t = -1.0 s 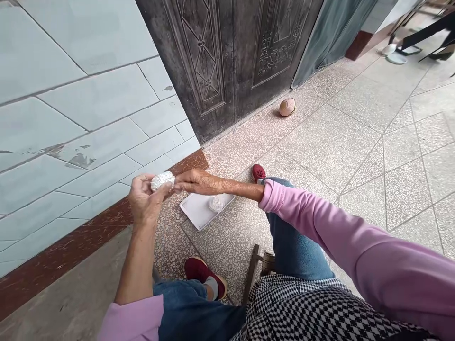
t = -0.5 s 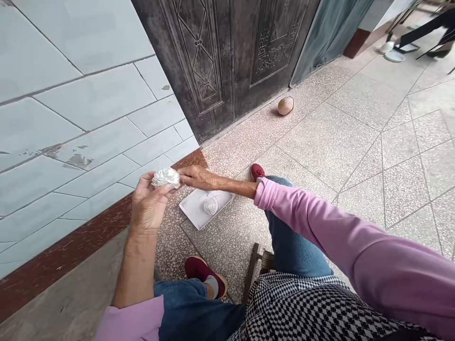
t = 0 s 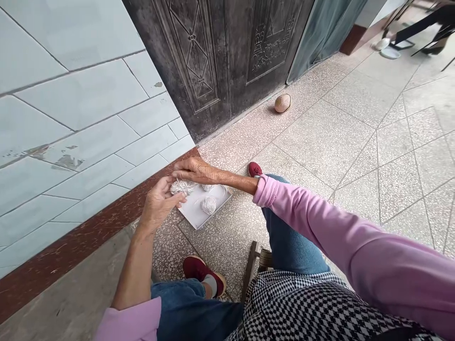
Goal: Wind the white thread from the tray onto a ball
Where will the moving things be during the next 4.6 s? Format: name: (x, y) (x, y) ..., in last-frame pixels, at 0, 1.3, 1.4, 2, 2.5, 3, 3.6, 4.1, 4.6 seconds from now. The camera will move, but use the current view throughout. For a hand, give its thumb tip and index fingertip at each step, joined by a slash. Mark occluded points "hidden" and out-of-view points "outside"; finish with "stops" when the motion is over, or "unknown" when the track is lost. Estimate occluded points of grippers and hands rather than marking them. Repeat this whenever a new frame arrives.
white thread ball: (181, 188) (185, 184) (184, 182) (165, 179) (177, 180) (162, 176) (184, 183) (159, 178) (179, 182)
left hand: (188, 192)/(174, 180) (192, 187)/(182, 178) (190, 187)/(181, 177) (176, 180)/(153, 180) (179, 180)/(169, 177) (169, 177)/(157, 175) (184, 184)/(183, 177) (166, 178)/(150, 175) (179, 183)/(177, 176)
right hand: (170, 180)/(182, 181) (174, 167)/(186, 172) unknown

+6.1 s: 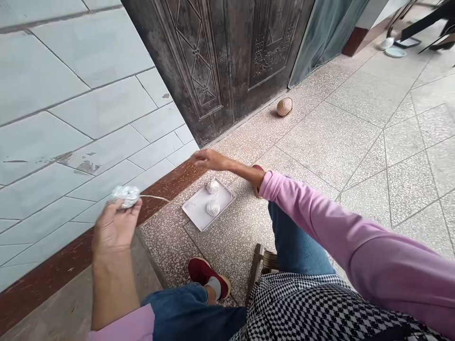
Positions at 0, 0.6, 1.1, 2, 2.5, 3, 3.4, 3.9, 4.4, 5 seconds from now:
white thread ball: (126, 196) (161, 183) (175, 185) (183, 183) (181, 183) (177, 183) (178, 180) (163, 185) (167, 179) (189, 184)
left hand: (128, 197)/(114, 201) (172, 182)/(155, 180) (174, 181)/(170, 180) (186, 187)/(176, 177) (185, 183)/(175, 178) (183, 181)/(177, 179) (180, 183)/(171, 179) (178, 186)/(158, 184) (173, 184)/(156, 175) (194, 191)/(180, 180)
right hand: (195, 164)/(190, 165) (168, 194)/(175, 198) (176, 175)/(181, 180) (174, 171)/(184, 175) (176, 168)/(183, 173) (174, 168)/(182, 172) (167, 169)/(180, 174) (170, 185)/(179, 189) (171, 182)/(180, 188) (179, 169)/(189, 174)

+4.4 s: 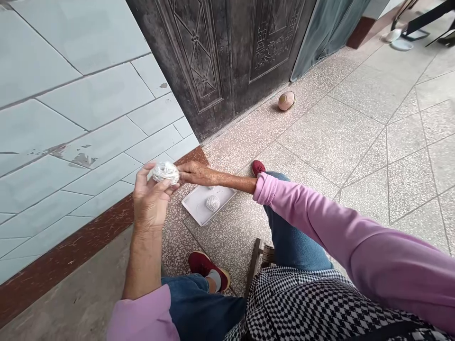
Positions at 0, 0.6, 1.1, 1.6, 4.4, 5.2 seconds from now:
white thread ball: (166, 173) (188, 179) (162, 177) (189, 180) (189, 177) (184, 176)
left hand: (173, 178)/(154, 168) (194, 186)/(179, 174) (167, 177)/(152, 174) (195, 186)/(183, 175) (192, 180)/(182, 171) (188, 183)/(177, 171)
right hand: (170, 177)/(180, 183) (178, 162)/(188, 168) (175, 186)/(184, 191) (177, 164)/(190, 169) (183, 157)/(191, 165) (173, 159)/(186, 167)

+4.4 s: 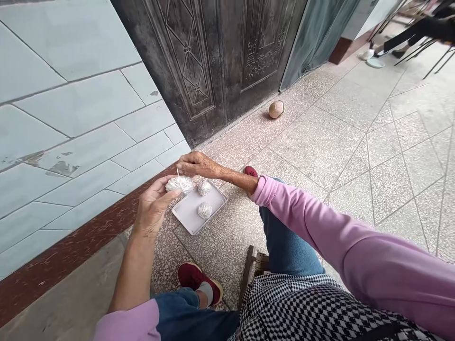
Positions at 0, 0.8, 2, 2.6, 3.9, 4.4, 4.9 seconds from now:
white thread ball: (180, 185) (175, 184) (166, 184) (173, 182) (175, 188) (151, 181) (182, 190)
left hand: (183, 188)/(173, 178) (178, 191)/(167, 179) (174, 189)/(154, 180) (180, 189)/(160, 179) (173, 187)/(172, 178) (158, 183)/(141, 178) (188, 193)/(181, 184)
right hand: (173, 165)/(182, 172) (163, 166)/(177, 174) (174, 188)/(182, 192) (172, 170)/(179, 178) (173, 168)/(182, 174) (169, 198)/(179, 200) (166, 179)/(183, 182)

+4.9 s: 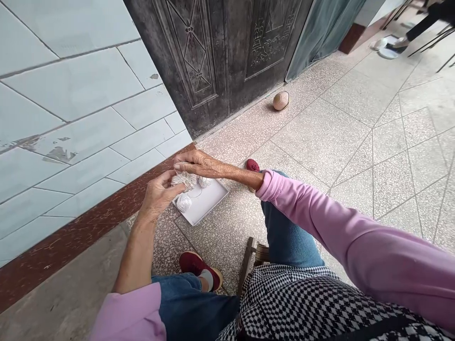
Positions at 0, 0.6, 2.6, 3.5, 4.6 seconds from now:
white thread ball: (183, 181) (153, 173) (168, 174) (174, 175) (159, 168)
left hand: (189, 184)/(182, 175) (165, 174)/(139, 172) (174, 179)/(157, 169) (173, 176)/(164, 169) (166, 174)/(152, 163)
right hand: (167, 169)/(185, 172) (169, 191)/(181, 193) (172, 167)/(180, 173) (171, 161)/(182, 167) (171, 174)/(179, 179)

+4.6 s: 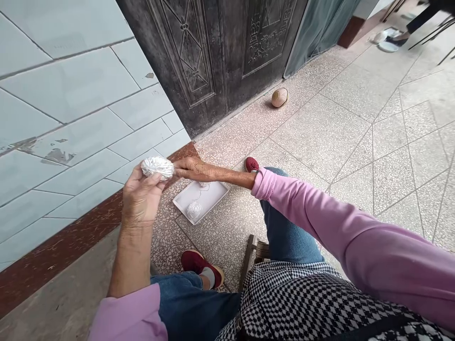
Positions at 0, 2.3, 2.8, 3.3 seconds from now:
white thread ball: (158, 168) (161, 171) (167, 176) (159, 170)
left hand: (165, 174)/(151, 163) (163, 174)/(149, 166) (177, 180)/(165, 174) (159, 176)/(147, 167)

